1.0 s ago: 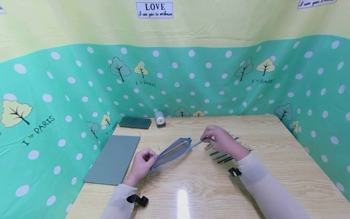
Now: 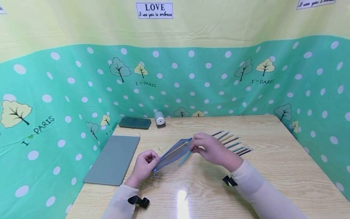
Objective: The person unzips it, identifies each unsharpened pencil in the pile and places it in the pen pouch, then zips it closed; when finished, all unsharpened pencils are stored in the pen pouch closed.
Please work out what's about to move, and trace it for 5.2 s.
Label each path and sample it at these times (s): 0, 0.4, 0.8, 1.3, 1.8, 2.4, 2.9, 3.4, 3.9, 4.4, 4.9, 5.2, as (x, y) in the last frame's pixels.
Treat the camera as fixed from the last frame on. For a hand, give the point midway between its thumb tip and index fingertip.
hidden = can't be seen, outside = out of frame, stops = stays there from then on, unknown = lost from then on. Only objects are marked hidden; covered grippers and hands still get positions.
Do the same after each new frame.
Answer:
teal unsharpened pencil: (187, 155) (186, 156) (180, 151) (179, 154) (179, 153) (175, 158) (174, 158) (174, 157) (174, 152) stops
right hand: (190, 153) (187, 155) (181, 149) (179, 152) (180, 152) (177, 155) (175, 156) (176, 157) (177, 156) (183, 148) (185, 146) (186, 145)

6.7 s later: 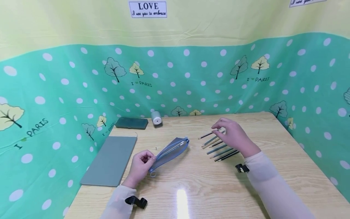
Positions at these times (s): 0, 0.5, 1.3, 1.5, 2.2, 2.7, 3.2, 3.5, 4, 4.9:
yellow unsharpened pencil: (212, 142) (212, 142) (212, 142) (212, 142) (214, 140) (214, 140) (214, 140) (215, 140) (214, 137) (204, 133)
right hand: (212, 131) (214, 132) (219, 136) (219, 137) (219, 139) (218, 139) (219, 140) (220, 140) (220, 138) (209, 134)

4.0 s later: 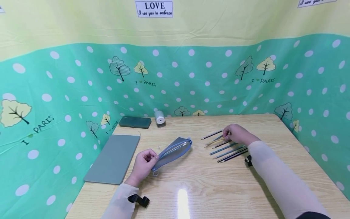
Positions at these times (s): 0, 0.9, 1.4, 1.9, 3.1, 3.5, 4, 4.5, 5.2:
yellow unsharpened pencil: (219, 138) (210, 134) (198, 134) (188, 145) (183, 153) (183, 154) (178, 157) (175, 159) (175, 154)
right hand: (224, 139) (213, 135) (200, 135) (192, 142) (184, 152) (182, 154) stops

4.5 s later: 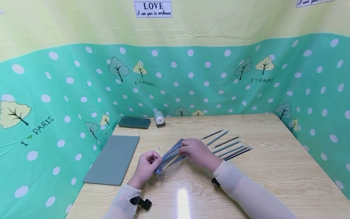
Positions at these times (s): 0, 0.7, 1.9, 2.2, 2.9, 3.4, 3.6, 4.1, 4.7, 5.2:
right hand: (178, 156) (179, 155) (192, 148) (202, 143) (215, 137) (223, 139) (225, 141) (227, 145) stops

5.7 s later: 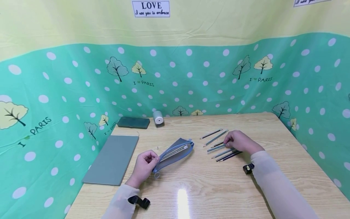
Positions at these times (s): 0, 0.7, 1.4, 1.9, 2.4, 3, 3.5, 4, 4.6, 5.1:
teal unsharpened pencil: (222, 145) (214, 140) (213, 140) (210, 141) (203, 145) (195, 152) (185, 157) (176, 156) (174, 158) (174, 159)
right hand: (224, 146) (220, 139) (217, 139) (213, 140) (207, 143) (197, 150) (185, 155) (179, 156) stops

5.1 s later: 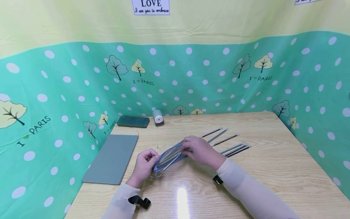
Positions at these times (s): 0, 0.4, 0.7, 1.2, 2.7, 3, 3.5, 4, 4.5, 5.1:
right hand: (180, 155) (179, 157) (179, 157) (179, 154) (199, 141) (206, 139) (218, 133) (224, 133) (229, 139) (231, 150)

